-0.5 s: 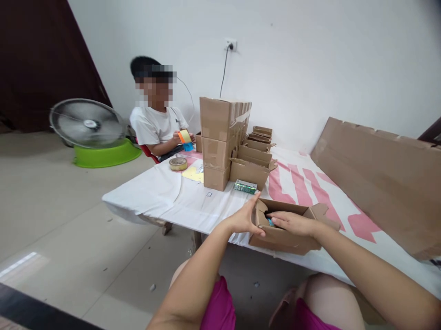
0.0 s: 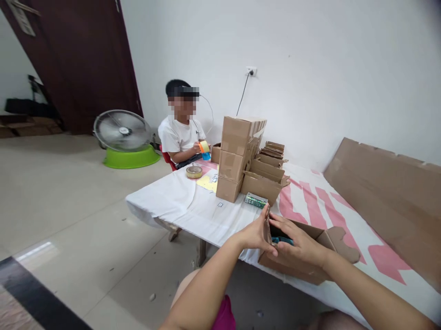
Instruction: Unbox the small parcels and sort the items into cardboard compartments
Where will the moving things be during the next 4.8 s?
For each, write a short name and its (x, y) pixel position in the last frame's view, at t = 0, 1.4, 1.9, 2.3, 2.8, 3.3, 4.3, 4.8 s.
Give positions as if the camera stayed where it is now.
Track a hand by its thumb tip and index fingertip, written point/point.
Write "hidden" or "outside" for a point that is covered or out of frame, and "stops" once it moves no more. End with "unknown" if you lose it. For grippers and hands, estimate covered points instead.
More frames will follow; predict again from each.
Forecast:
open brown cardboard box: (303, 251) (312, 251) (300, 238) (271, 215) (264, 205) stops
blue cartoon snack packet: (283, 241) (299, 249) (301, 233) (309, 253) (318, 275) (325, 278) (318, 261) (324, 251)
left hand: (277, 261)/(267, 202) (280, 276)/(280, 215) (275, 254)/(270, 208) (252, 222)/(246, 193) (256, 217)/(257, 209) (293, 276)/(307, 261) (298, 273)/(292, 251) (301, 258)/(294, 232)
right hand: (277, 247)/(268, 221) (310, 263)/(300, 256) (320, 232)/(318, 237) unknown

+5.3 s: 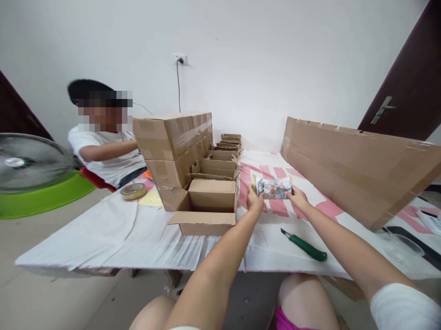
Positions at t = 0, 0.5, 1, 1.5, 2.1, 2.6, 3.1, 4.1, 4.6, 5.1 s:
blue cartoon snack packet: (274, 188) (273, 236) (259, 245) (251, 243) (256, 244) (227, 235) (211, 235) (211, 230) stops
left hand: (265, 194)/(253, 183) (265, 240)/(258, 226) (240, 236)/(238, 233) (230, 231)/(227, 234) (240, 254)/(236, 237) (207, 241)/(206, 228) (219, 248)/(223, 240) (215, 242)/(213, 233) stops
right hand: (284, 192)/(285, 191) (286, 237)/(281, 225) (278, 238)/(271, 242) (271, 249)/(270, 248) (269, 248)/(269, 249) (264, 253)/(264, 247) (264, 252)/(265, 250) stops

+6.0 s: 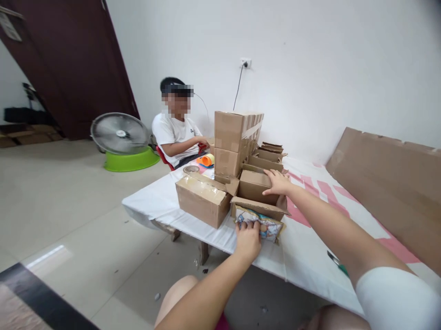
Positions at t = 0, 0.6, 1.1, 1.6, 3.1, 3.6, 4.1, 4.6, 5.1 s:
open brown cardboard box: (260, 195) (263, 195) (264, 192) (255, 189) (261, 180) stops
blue cartoon snack packet: (258, 225) (264, 225) (263, 222) (252, 216) (256, 204) stops
taped brown cardboard parcel: (203, 199) (203, 199) (203, 199) (203, 199) (203, 200) (212, 210) (299, 248) (298, 255) (297, 254)
green utility knife: (339, 263) (339, 263) (339, 263) (339, 263) (339, 263) (339, 263) (339, 263) (347, 270) (353, 275)
left hand: (258, 235)/(258, 228) (262, 236)/(262, 229) (258, 228)/(260, 222) (246, 221)/(248, 216) (244, 220)/(245, 211) (242, 222)/(243, 216) (268, 249)/(271, 245) (265, 228)/(268, 226) (272, 228)/(271, 228)
right hand: (265, 194)/(265, 170) (275, 190)/(268, 172) (277, 188)/(271, 171) (266, 188)/(264, 181) (243, 214)/(233, 213) (233, 221)/(234, 203) (315, 272)/(314, 241) (334, 286)/(327, 259) (351, 269)/(345, 260)

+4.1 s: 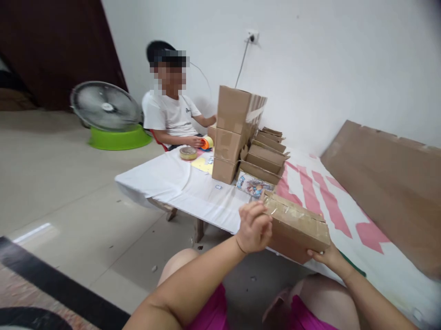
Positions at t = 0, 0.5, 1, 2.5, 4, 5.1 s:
green utility knife: (354, 265) (345, 257) (339, 252) (302, 215) (344, 256) hidden
left hand: (268, 225)/(273, 221) (266, 207)/(268, 206) (272, 208)/(270, 209) (272, 208)/(273, 207) (276, 209)/(278, 205) (282, 236)/(277, 194)
right hand: (307, 249)/(307, 223) (321, 261)/(317, 239) (336, 248)/(331, 241) (317, 221)/(296, 211) (343, 259)/(330, 247) (314, 247)/(318, 219)

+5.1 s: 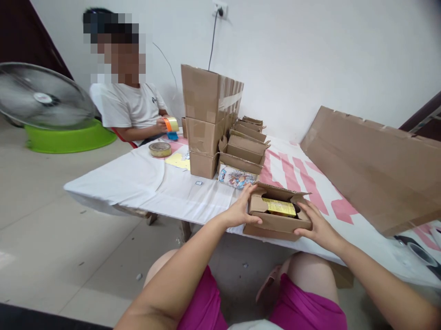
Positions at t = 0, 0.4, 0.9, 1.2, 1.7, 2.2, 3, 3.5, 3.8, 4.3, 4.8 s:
taped brown cardboard parcel: (277, 214) (276, 212) (286, 210) (288, 209) (283, 214) (278, 215) (261, 205) (273, 219) (275, 224) (273, 228) (271, 219)
yellow snack box: (280, 207) (280, 207) (298, 207) (299, 208) (287, 211) (281, 211) (251, 207) (267, 230) (270, 227) (270, 229) (268, 216)
left hand: (263, 224)/(257, 184) (258, 212)/(256, 183) (256, 209)/(252, 195) (263, 217)/(257, 187) (256, 229)/(253, 186) (251, 198)/(254, 189) (232, 198)/(238, 176) (248, 208)/(245, 204) (254, 206)/(253, 201) (254, 208)/(253, 209) (248, 192)/(248, 194)
right hand: (294, 228)/(297, 203) (296, 227)/(298, 203) (308, 225)/(309, 204) (308, 226)/(309, 205) (298, 227)/(301, 205) (293, 227)/(297, 205) (292, 240)/(293, 221) (299, 247)/(300, 234) (297, 252)/(298, 236) (295, 245)/(301, 222) (295, 236)/(301, 214)

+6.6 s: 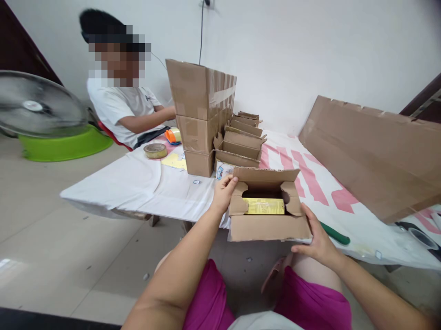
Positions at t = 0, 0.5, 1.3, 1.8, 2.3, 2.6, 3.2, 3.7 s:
taped brown cardboard parcel: (267, 207) (262, 206) (263, 208) (262, 207) (239, 188) (241, 188) stops
yellow snack box: (264, 206) (263, 206) (261, 206) (262, 201) (303, 187) (304, 201) (298, 209) (296, 209)
left hand: (239, 178)/(239, 181) (238, 178)/(236, 184) (240, 178)/(236, 184) (236, 178)/(233, 184) (210, 167)/(210, 171) (215, 168)/(214, 169) (185, 167)/(194, 167) (268, 218)/(266, 205)
right hand: (292, 245)/(300, 206) (292, 209)/(304, 219) (275, 215)/(269, 206) (275, 204)/(269, 188) (329, 194)/(330, 184) (324, 205)/(324, 199) (299, 219)/(308, 213) (297, 219)/(308, 214)

